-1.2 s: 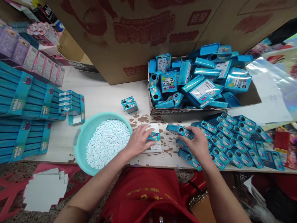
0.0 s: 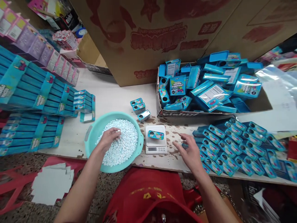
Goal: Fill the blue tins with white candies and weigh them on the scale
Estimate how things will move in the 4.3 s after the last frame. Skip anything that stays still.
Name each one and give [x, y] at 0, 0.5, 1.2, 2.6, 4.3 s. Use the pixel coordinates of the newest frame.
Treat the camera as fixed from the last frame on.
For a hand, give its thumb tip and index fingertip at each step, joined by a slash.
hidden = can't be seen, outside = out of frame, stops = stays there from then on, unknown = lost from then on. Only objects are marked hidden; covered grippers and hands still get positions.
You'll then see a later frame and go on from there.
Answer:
blue candy tin: [156, 135] [156, 135] [156, 135] [129, 149] [164, 140]
left hand: [121, 133]/[120, 131] [136, 122]/[138, 121] [139, 115]/[142, 114] [119, 132]/[122, 136] [151, 146]/[151, 140]
right hand: [175, 142]/[177, 135] [178, 147]/[180, 142] [167, 142]/[169, 136] [127, 155]/[132, 147] [172, 146]/[170, 143]

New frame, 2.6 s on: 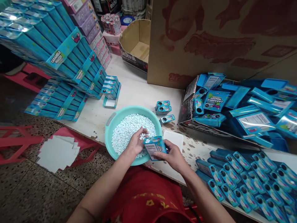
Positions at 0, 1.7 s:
blue candy tin: [155, 147] [179, 148]
left hand: [144, 126]/[146, 131] [167, 150]/[166, 144]
right hand: [154, 152]/[156, 146] [188, 156]/[184, 153]

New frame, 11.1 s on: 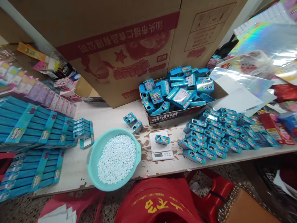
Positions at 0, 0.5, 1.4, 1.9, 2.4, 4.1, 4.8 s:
blue candy tin: [162, 139] [162, 139] [162, 139] [137, 121] [121, 116] stops
blue candy tin: [188, 145] [188, 145] [188, 145] [188, 145] [186, 143] [160, 140] [132, 156]

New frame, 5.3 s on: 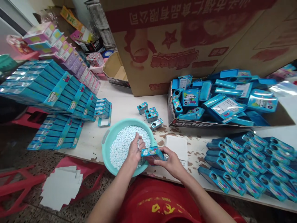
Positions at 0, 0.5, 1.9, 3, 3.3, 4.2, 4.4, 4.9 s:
blue candy tin: [152, 154] [182, 148] [176, 147] [180, 146] [180, 147] [184, 148] [183, 147] [181, 147]
blue candy tin: [214, 179] [214, 179] [214, 179] [214, 179] [214, 179] [209, 176] [205, 174] [206, 175]
left hand: [138, 131]/[140, 138] [143, 134]/[141, 132] [160, 129]/[168, 132] [145, 137]/[143, 132] [151, 137]/[151, 132] [181, 149]/[186, 143] [180, 148]/[184, 141] [138, 143]/[137, 143]
right hand: [155, 160]/[157, 152] [184, 153]/[186, 145] [176, 147]/[177, 143] [180, 149]/[182, 145] [185, 157]/[190, 148] [212, 180]/[210, 178] [209, 178]/[207, 176] [208, 178]/[207, 176]

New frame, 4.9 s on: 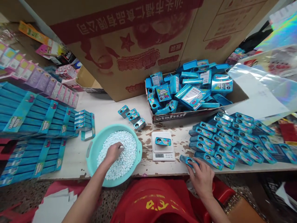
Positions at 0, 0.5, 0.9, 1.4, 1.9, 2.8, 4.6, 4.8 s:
blue candy tin: [163, 142] [163, 142] [165, 141] [148, 127] [116, 115] stops
blue candy tin: [189, 162] [190, 161] [191, 161] [191, 161] [163, 138] [166, 138] [129, 158] [144, 148]
left hand: [123, 148]/[123, 148] [141, 140]/[143, 141] [157, 138]/[162, 139] [145, 130]/[143, 125] [117, 118]/[111, 115] [152, 135]/[153, 134] [121, 136]/[123, 140] [114, 133]/[117, 139]
right hand: [189, 164]/[190, 162] [190, 164]/[190, 162] [191, 163]/[191, 162] [190, 163]/[193, 158] [162, 139]/[163, 134] [182, 158]/[184, 153] [127, 163]/[130, 154] [143, 154]/[145, 146]

